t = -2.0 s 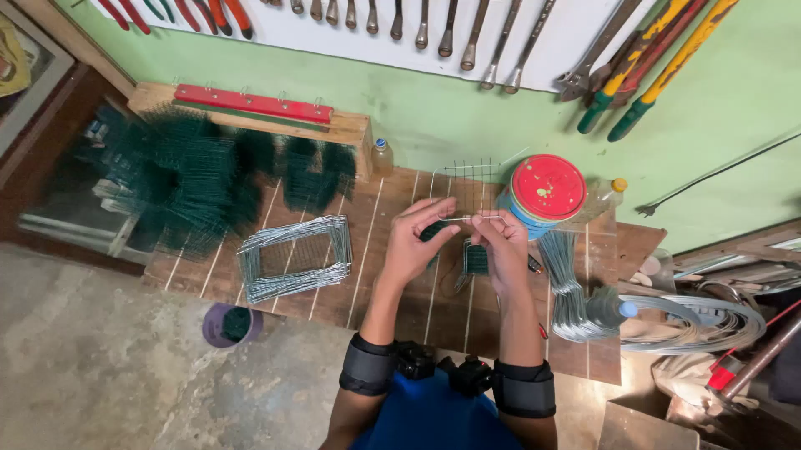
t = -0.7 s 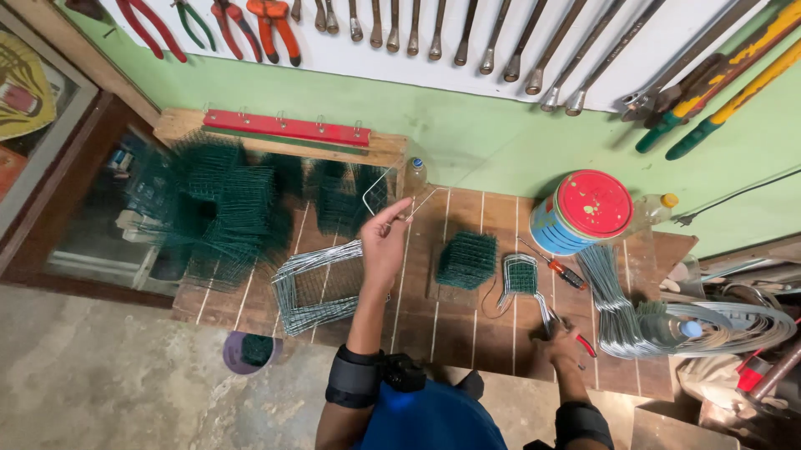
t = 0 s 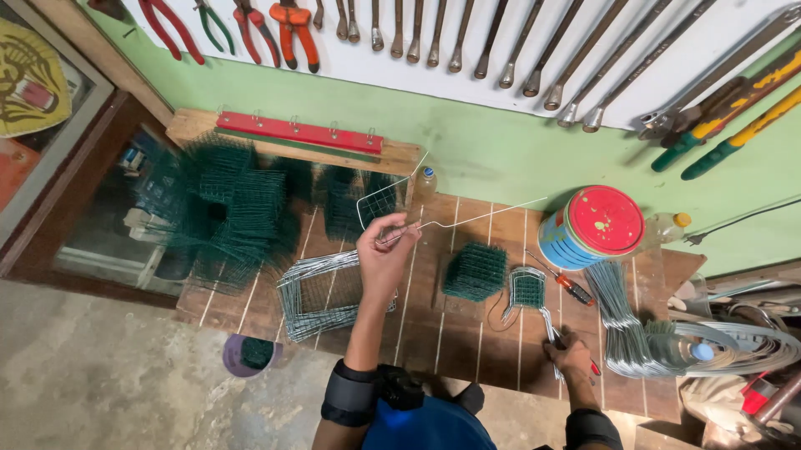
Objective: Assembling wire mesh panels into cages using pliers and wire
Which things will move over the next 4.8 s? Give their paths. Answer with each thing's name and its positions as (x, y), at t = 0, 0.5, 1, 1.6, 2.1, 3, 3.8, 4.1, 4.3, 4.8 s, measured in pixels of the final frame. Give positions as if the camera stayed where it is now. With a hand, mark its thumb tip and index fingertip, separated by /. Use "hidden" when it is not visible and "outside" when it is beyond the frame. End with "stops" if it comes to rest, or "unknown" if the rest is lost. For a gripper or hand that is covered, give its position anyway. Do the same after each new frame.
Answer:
wire mesh panel with bent wire frame: (389, 204) (403, 205) (405, 202) (427, 196) (446, 206) (451, 215) (426, 205) (423, 203) (431, 203) (449, 208)
red and black handled pliers: (581, 352) (583, 356) (601, 347) (559, 279) (515, 271) (510, 284) (499, 274) (478, 265) stops
left hand: (414, 232)/(406, 217) (425, 231)/(421, 211) (432, 234)/(426, 208) (453, 236)/(446, 209) (469, 251)/(466, 222) (468, 248)/(469, 235) (444, 229)/(444, 215) (443, 228)/(442, 213) (450, 232)/(447, 217) (464, 241)/(464, 226)
right hand: (544, 344)/(563, 329) (560, 338)/(564, 335) (592, 340)/(602, 328) (560, 264)/(566, 253) (517, 243)/(523, 239) (496, 263)/(506, 253) (499, 268)/(493, 268) (477, 261)/(469, 257) (474, 259)/(465, 265) (473, 257)/(465, 258)

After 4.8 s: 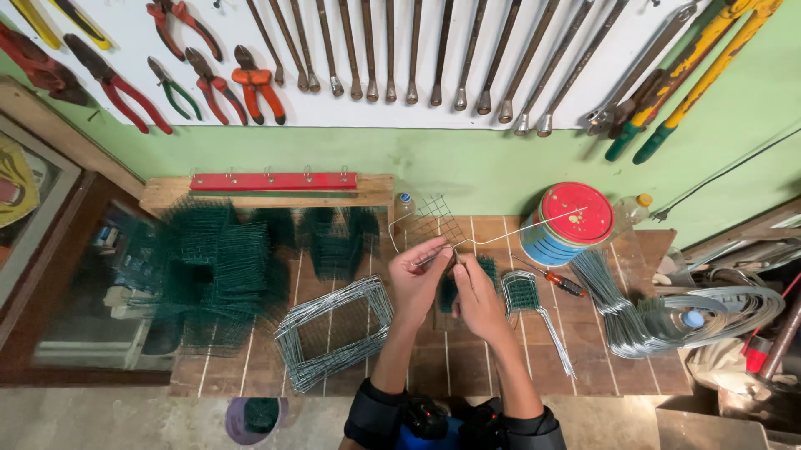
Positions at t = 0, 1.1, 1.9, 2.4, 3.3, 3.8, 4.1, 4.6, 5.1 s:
wire mesh panel with bent wire frame: (427, 225) (482, 228) (525, 232) (538, 253) (526, 231) (546, 236) (542, 234) stops
red and black handled pliers: (459, 273) (506, 267) (553, 279) (561, 303) (574, 285) (603, 277) (601, 280) (594, 283) (596, 286)
left hand: (446, 253)/(444, 239) (496, 253)/(496, 242) (548, 257)/(543, 244) (550, 263)/(558, 253) (546, 258)/(541, 242) (562, 261)/(559, 244) (559, 266)/(552, 242) (562, 265)/(555, 244) (557, 260)/(540, 246)
right hand: (458, 267)/(451, 270) (506, 261)/(499, 273) (558, 262)/(549, 282) (560, 267)/(550, 286) (557, 285)/(567, 294) (601, 257)/(592, 269) (597, 261)/(586, 265) (588, 265)/(577, 271) (589, 266)/(582, 280)

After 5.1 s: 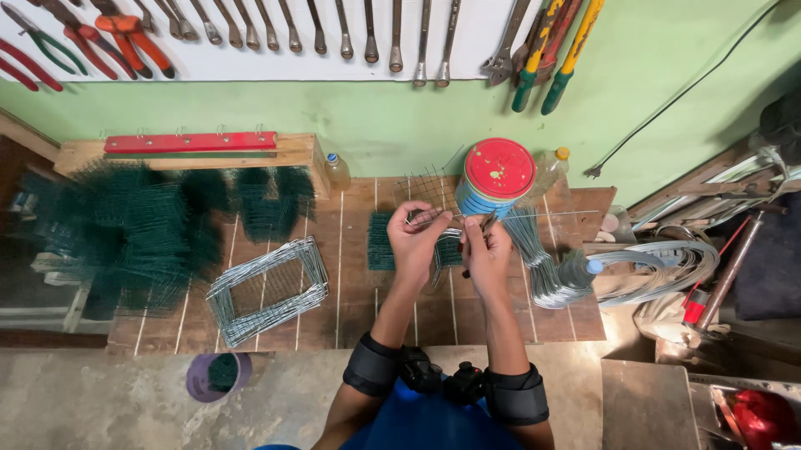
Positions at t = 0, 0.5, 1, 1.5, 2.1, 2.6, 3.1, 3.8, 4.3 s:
wire mesh panel with bent wire frame: (427, 194) (423, 191) (430, 194) (431, 192) (432, 191) (446, 197) (440, 192) (425, 181) (420, 184)
left hand: (445, 214)/(430, 201) (440, 216)/(429, 200) (453, 217)/(441, 188) (454, 219)/(443, 188) (455, 214)/(444, 187) (460, 216)/(461, 197) (461, 214)/(454, 190) (445, 211)/(437, 183) (438, 217)/(429, 187)
right hand: (472, 219)/(467, 234) (471, 224)/(467, 225) (466, 222)/(468, 221) (465, 228)/(462, 213) (461, 224)/(472, 223) (466, 219)/(466, 212) (467, 221)/(464, 217) (470, 219)/(467, 212) (462, 217)/(457, 213)

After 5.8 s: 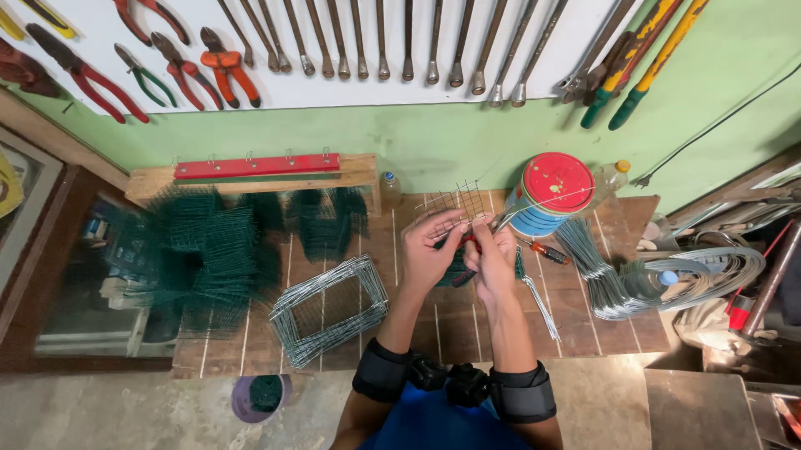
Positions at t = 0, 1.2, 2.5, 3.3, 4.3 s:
wire mesh panel with bent wire frame: (453, 205) (420, 196) (488, 190) (471, 195) (442, 196)
red and black handled pliers: (486, 239) (463, 236) (505, 238) (499, 235) (467, 241)
left hand: (463, 226)/(461, 210) (431, 220)/(430, 198) (478, 230)/(477, 208) (464, 222)/(462, 211) (436, 225)/(433, 215)
right hand: (479, 220)/(479, 223) (454, 220)/(452, 230) (497, 220)/(498, 225) (483, 224)/(481, 226) (454, 226)/(453, 229)

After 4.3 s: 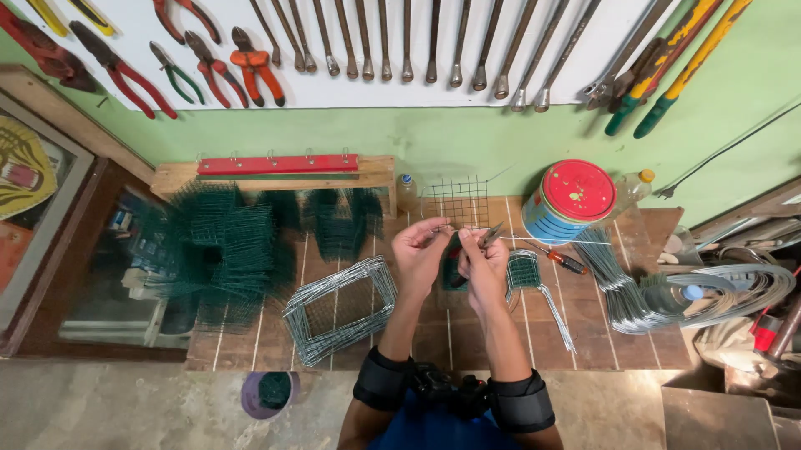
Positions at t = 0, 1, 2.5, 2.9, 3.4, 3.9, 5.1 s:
wire mesh panel with bent wire frame: (456, 202) (449, 200) (453, 197) (451, 199) (462, 247) (470, 205) (487, 204)
red and black handled pliers: (478, 247) (475, 243) (480, 240) (478, 242) (490, 237) (520, 233) (512, 243)
left hand: (448, 230)/(445, 221) (450, 240)/(447, 212) (452, 231)/(449, 208) (449, 227)/(448, 211) (444, 223)/(435, 205) (439, 223)/(445, 223) (459, 229)/(456, 216)
right hand: (466, 232)/(464, 235) (464, 231)/(463, 237) (466, 230)/(463, 235) (463, 232)/(460, 237) (483, 232)/(482, 233) (519, 213)/(512, 217) (501, 231)/(500, 238)

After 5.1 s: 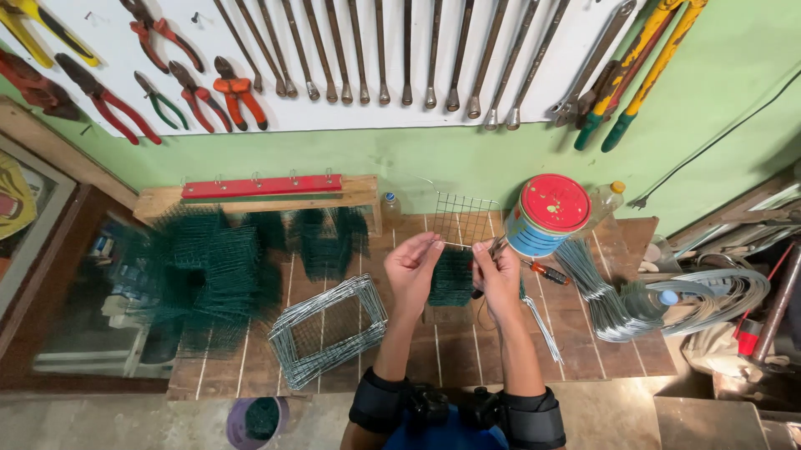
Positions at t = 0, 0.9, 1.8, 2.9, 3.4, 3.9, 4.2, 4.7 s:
wire mesh panel with bent wire frame: (466, 220) (467, 226) (472, 222) (455, 225) (454, 227) (454, 228) (452, 227) (442, 225)
red and black handled pliers: (491, 257) (494, 262) (492, 262) (480, 261) (479, 263) (481, 263) (479, 262) (475, 261)
left hand: (440, 246)/(436, 233) (443, 248)/(427, 251) (448, 252)/(444, 227) (437, 248)/(434, 231) (436, 247)/(431, 236) (438, 249)/(435, 236) (433, 249)/(430, 232) (421, 248)/(420, 231)
right hand: (480, 246)/(480, 253) (481, 251)/(482, 259) (482, 249)/(482, 257) (467, 250)/(466, 260) stops

